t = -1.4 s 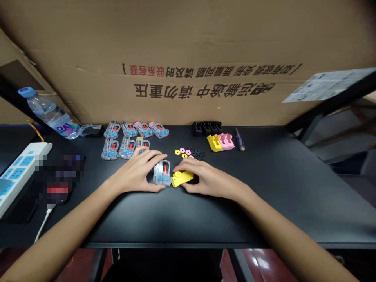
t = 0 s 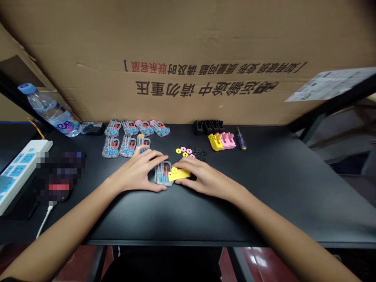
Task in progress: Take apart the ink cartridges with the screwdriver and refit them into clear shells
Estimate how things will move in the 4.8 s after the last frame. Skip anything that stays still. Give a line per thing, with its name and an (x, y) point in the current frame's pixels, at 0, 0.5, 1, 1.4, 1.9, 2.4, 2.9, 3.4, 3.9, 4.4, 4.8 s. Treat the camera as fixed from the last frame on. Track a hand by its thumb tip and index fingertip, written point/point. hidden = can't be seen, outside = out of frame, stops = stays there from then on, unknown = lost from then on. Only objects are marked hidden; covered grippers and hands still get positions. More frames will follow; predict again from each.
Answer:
clear cartridge body with yellow tip: (163, 173) (162, 174) (162, 174) (161, 173) (161, 174) (162, 172) (163, 162) (165, 175) (168, 169) (167, 168) (168, 177)
yellow plastic shell: (179, 174) (177, 175) (176, 175) (176, 175) (175, 175) (177, 170) (178, 160) (175, 172) (179, 164) (178, 164) (178, 172)
left hand: (164, 190)/(172, 159) (165, 190)/(172, 159) (166, 191)/(170, 159) (165, 189)/(169, 161) (164, 188)/(170, 162) (166, 182)/(173, 155) (162, 158)/(164, 142) (167, 167)/(173, 153) (170, 163)/(164, 155) (167, 157)/(162, 151) (172, 169)/(174, 158)
right hand: (177, 181)/(169, 169) (175, 184)/(168, 169) (174, 182)/(168, 169) (174, 182)/(168, 169) (173, 182)/(167, 168) (177, 175)/(168, 163) (180, 166)/(177, 146) (175, 169)/(167, 156) (178, 160)/(172, 153) (180, 155)/(175, 148) (174, 164)/(168, 157)

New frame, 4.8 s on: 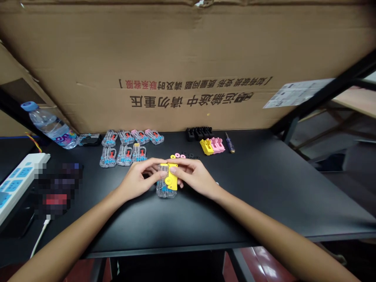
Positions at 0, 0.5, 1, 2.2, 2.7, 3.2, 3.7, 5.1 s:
clear cartridge body with yellow tip: (164, 183) (178, 139) (174, 137) stops
yellow plastic shell: (172, 177) (186, 141) (179, 136) (181, 139) stops
clear cartridge body with yellow tip: (139, 153) (139, 153) (138, 154) (150, 164) (148, 162) (148, 154) stops
yellow plastic shell: (206, 146) (206, 146) (206, 146) (204, 143) (190, 155) (158, 180) (161, 181) (162, 180)
small yellow disc: (180, 161) (180, 161) (180, 161) (180, 161) (180, 161) (175, 166) (171, 171) (164, 172)
left hand: (167, 174)/(169, 164) (148, 160)/(150, 158) (149, 164)/(150, 160) (153, 167)/(155, 163) (151, 166)/(155, 159) (168, 194)/(167, 163) (166, 195)/(167, 170) (167, 195)/(168, 160)
right hand: (169, 170)/(163, 164) (187, 146)/(185, 140) (176, 148)/(169, 144) (205, 142)/(200, 141) (192, 152)/(185, 150) (173, 165)/(169, 163) (171, 173)/(168, 174) (163, 176)/(163, 169)

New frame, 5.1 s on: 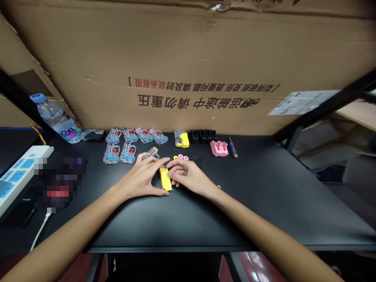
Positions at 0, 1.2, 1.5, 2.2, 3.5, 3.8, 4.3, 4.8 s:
yellow plastic shell: (166, 179) (165, 172) (165, 175) stops
small yellow disc: (175, 157) (175, 157) (175, 157) hidden (171, 173) stops
left hand: (169, 195)/(172, 160) (164, 171)/(171, 155) (169, 181)/(170, 163) (166, 181)/(166, 172) stops
right hand: (166, 175)/(166, 168) (171, 175)/(166, 170) (170, 172)/(166, 170) (174, 169)/(171, 170) (167, 174)/(171, 169) stops

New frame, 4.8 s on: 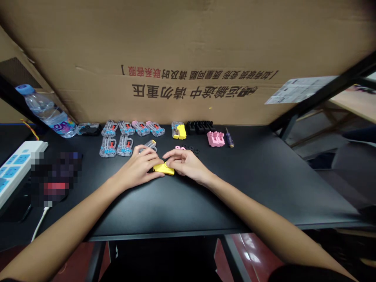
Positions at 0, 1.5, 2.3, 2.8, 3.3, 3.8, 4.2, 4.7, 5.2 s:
clear cartridge body with yellow tip: (149, 146) (153, 152) (152, 148) (154, 146) (155, 147) (155, 149) stops
yellow plastic shell: (164, 168) (165, 170) (167, 165) (175, 154) (178, 153) (177, 153) (175, 156) (172, 158) (172, 157)
left hand: (165, 175)/(164, 165) (152, 155)/(154, 146) (149, 153)/(153, 141) (159, 153)/(154, 148) (161, 153)/(155, 149) (163, 156)/(157, 149) (162, 154)/(158, 149) (163, 160)/(162, 154) (163, 158)/(161, 150)
right hand: (166, 165)/(163, 159) (166, 170)/(165, 168) (169, 169)/(163, 163) (173, 159)/(172, 150) (173, 157)/(171, 148) (172, 158)/(179, 149) (176, 159)/(176, 154) (177, 159)/(174, 162) (178, 155)/(172, 148)

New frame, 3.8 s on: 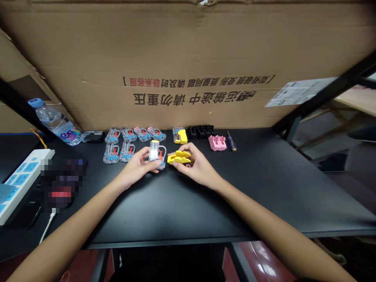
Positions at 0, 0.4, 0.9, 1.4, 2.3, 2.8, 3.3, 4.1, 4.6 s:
clear cartridge body with yellow tip: (157, 155) (157, 154) (159, 158) (159, 156) (158, 155) (160, 157) (159, 155) (161, 159) (161, 168)
yellow plastic shell: (179, 158) (176, 161) (173, 163) (173, 162) (173, 156) (173, 159) (173, 158) (172, 159) (168, 162)
left hand: (164, 162)/(159, 154) (163, 160)/(160, 155) (165, 165)/(163, 159) (165, 164)/(163, 156) (164, 163)/(161, 153) (165, 166)/(162, 154) (165, 165)/(161, 153) (167, 167)/(164, 156) (163, 160)/(164, 161)
right hand: (173, 163)/(180, 154) (178, 165)/(177, 159) (179, 164)/(176, 167) (180, 161)/(173, 154) (168, 161)/(168, 156) (167, 166)/(170, 161) (167, 164)/(169, 159) (167, 164)/(167, 158) (166, 165)/(160, 162)

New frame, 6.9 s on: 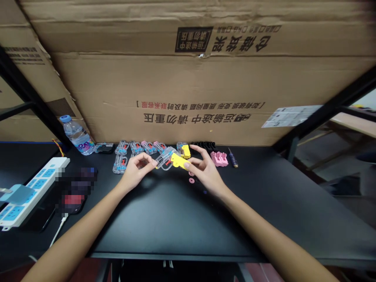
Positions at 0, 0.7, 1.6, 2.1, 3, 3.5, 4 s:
clear cartridge body with yellow tip: (165, 158) (172, 161) (181, 151) (169, 153) (175, 150) stops
yellow plastic shell: (180, 162) (179, 167) (188, 152) (172, 155) (180, 151) stops
clear cartridge body with pink tip: (160, 146) (160, 146) (163, 164) (159, 170) (156, 169) (156, 166) (155, 160)
pink plastic shell: (215, 159) (215, 159) (215, 159) (215, 159) (215, 159) (215, 155) (175, 176)
left hand: (160, 163)/(154, 167) (172, 177)/(168, 179) (172, 186)/(171, 176) (170, 185)/(170, 180) (160, 175)/(162, 173) (159, 173)/(161, 173) (174, 191)/(172, 166)
right hand: (182, 165)/(186, 147) (178, 171)/(179, 155) (185, 158)/(182, 154) (172, 159)/(168, 156) (188, 159)/(183, 152) (213, 154)/(217, 161) (175, 173)/(177, 181)

